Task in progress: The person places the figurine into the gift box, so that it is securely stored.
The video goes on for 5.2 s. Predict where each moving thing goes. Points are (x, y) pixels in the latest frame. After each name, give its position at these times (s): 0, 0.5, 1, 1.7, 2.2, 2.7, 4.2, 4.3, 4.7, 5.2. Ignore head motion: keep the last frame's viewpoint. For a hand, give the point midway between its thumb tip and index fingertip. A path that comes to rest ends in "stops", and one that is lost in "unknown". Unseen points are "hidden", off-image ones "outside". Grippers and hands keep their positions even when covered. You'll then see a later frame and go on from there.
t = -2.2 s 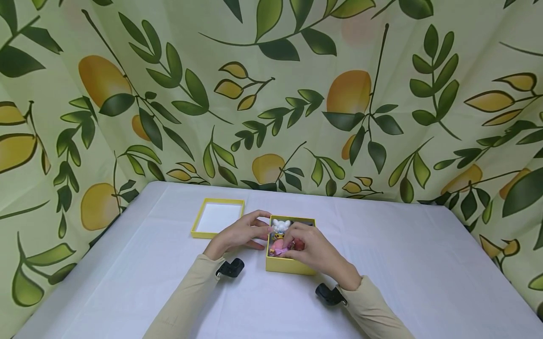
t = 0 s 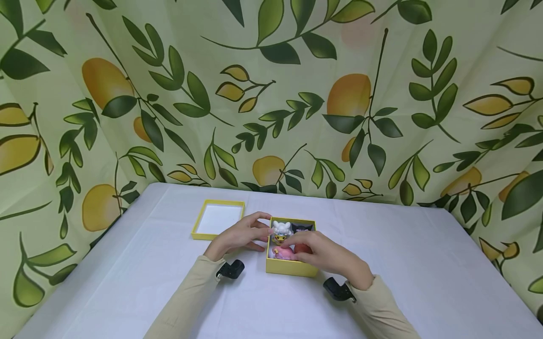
left hand: (274, 227) (274, 227) (274, 227) (261, 212) (241, 204) (222, 199) (204, 207) (204, 208) stops
right hand: (290, 255) (286, 254) (286, 253) (296, 222) (285, 217) (265, 215) (234, 227) (234, 228) (238, 229) (237, 231)

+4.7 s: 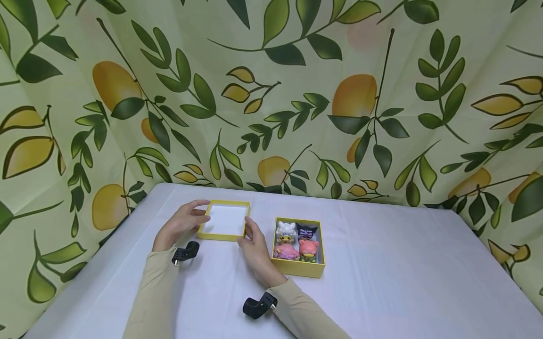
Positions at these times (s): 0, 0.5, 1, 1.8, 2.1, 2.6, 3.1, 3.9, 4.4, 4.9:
yellow box lid: (224, 220) (223, 223) (221, 222) (223, 215) (226, 211) (233, 207) (241, 206) (263, 210) (280, 212) (290, 213)
left hand: (210, 212) (209, 211) (204, 209) (205, 201) (208, 197) (213, 194) (220, 194) (243, 197) (257, 199) (265, 203)
right hand: (243, 229) (243, 231) (240, 231) (244, 221) (249, 216) (258, 209) (267, 206) (290, 213) (308, 215) (316, 214)

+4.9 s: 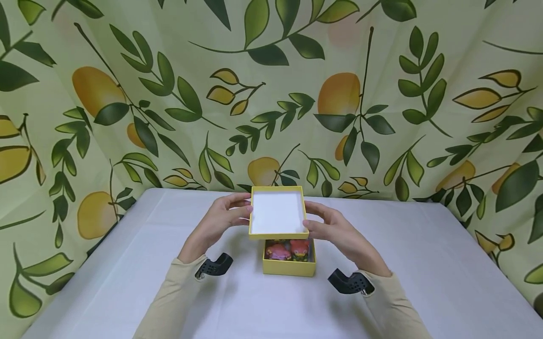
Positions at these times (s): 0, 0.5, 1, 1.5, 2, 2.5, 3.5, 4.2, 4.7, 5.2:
yellow box lid: (278, 213) (283, 211) (283, 210) (284, 205) (292, 202) (293, 204) (292, 214) (291, 223) (289, 229) (289, 235)
left hand: (253, 204) (257, 204) (258, 203) (259, 198) (264, 202) (267, 205) (269, 218) (269, 220) (269, 226) (271, 232)
right hand: (305, 213) (311, 212) (313, 209) (318, 199) (323, 199) (323, 203) (321, 211) (317, 220) (316, 227) (316, 233)

